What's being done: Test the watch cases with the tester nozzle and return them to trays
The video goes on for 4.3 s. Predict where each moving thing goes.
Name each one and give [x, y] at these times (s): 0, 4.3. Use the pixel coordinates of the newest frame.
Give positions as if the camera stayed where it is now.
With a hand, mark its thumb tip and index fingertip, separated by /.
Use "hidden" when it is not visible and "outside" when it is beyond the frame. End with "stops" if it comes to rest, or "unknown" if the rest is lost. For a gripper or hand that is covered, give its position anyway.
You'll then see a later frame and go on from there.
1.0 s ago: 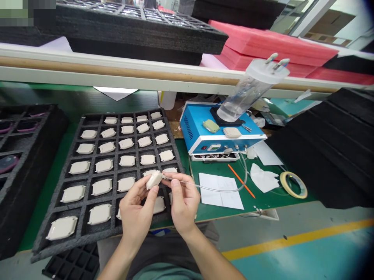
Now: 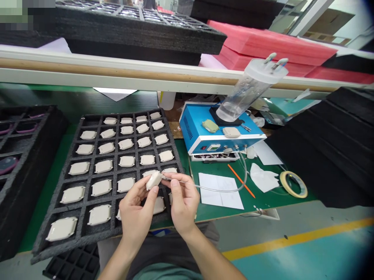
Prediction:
left hand: [157, 186]/[152, 176] outside
right hand: [175, 180]/[170, 177] [215, 210]/[206, 199]

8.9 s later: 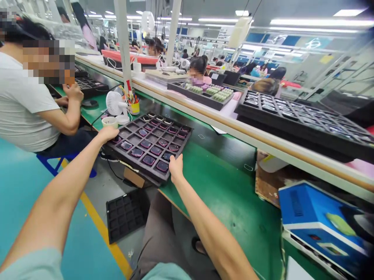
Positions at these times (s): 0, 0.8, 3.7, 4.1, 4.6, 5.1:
black foam tray of purple watch cases: [151, 144] [233, 206] [229, 198] stops
left hand: [124, 129]/[120, 128] [182, 186]/[183, 179] [221, 146]/[217, 146] [211, 150]/[211, 147] [203, 161]/[205, 154] [203, 171]/[204, 165]
right hand: [163, 152]/[167, 149] [280, 247]/[292, 237] unknown

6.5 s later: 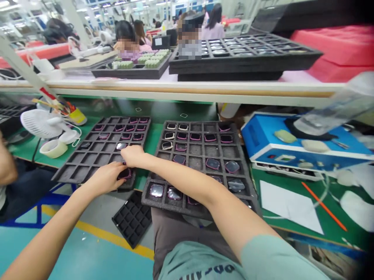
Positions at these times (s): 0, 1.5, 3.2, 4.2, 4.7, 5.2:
purple watch case: [124, 173] [203, 126] hidden hidden hidden hidden
purple watch case: [122, 145] [122, 145] [191, 128] hidden hidden hidden
purple watch case: hidden [129, 134] [126, 133] [159, 151] [185, 166] hidden
left hand: [124, 177]/[127, 170] [206, 135]/[206, 126] [130, 135]/[127, 130] unknown
right hand: [126, 163]/[125, 158] [233, 153]/[227, 147] [195, 136]/[193, 130] [210, 142]/[208, 138] [206, 153]/[203, 150] [172, 147]/[169, 145]

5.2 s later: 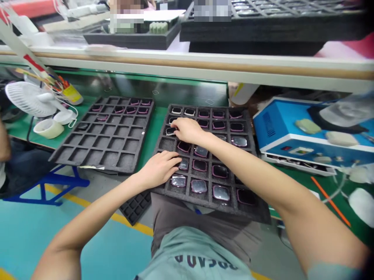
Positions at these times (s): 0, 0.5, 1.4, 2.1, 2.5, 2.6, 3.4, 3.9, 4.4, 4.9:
clear tester hose with nozzle: hidden hidden hidden [329, 193] [336, 195] [337, 195] [352, 199] outside outside [338, 190]
white watch case: [170, 131] [170, 131] [170, 131] [170, 131] [170, 127] [174, 126] [238, 231] [241, 223] [219, 148] [230, 164]
purple watch case: [143, 110] [143, 110] [132, 109] [163, 157] [165, 153] stops
left hand: [177, 169]/[181, 162] [135, 116]/[134, 111] [136, 117]/[137, 110] [163, 155]/[166, 151] [183, 127]/[172, 123] [185, 127]/[174, 122] [244, 248]/[252, 228] [243, 228]/[253, 216] [230, 148]/[226, 145] [242, 168]/[234, 161]
right hand: [175, 133]/[171, 131] [164, 127]/[162, 125] [166, 142]/[167, 138] [337, 183]/[360, 177] unknown

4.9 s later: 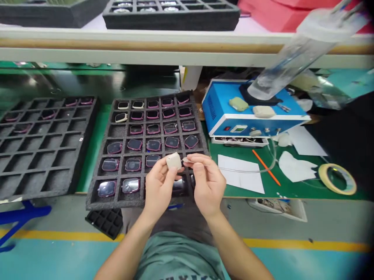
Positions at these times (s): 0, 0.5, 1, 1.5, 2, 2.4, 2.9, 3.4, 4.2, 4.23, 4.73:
clear tester hose with nozzle: [251, 172] [250, 172] [250, 171] [249, 171] [250, 168] [257, 165] stops
left hand: [179, 165]/[176, 158] [184, 170]/[182, 158] [184, 171]/[181, 158] [184, 172]/[181, 157] [183, 169]/[181, 156] stops

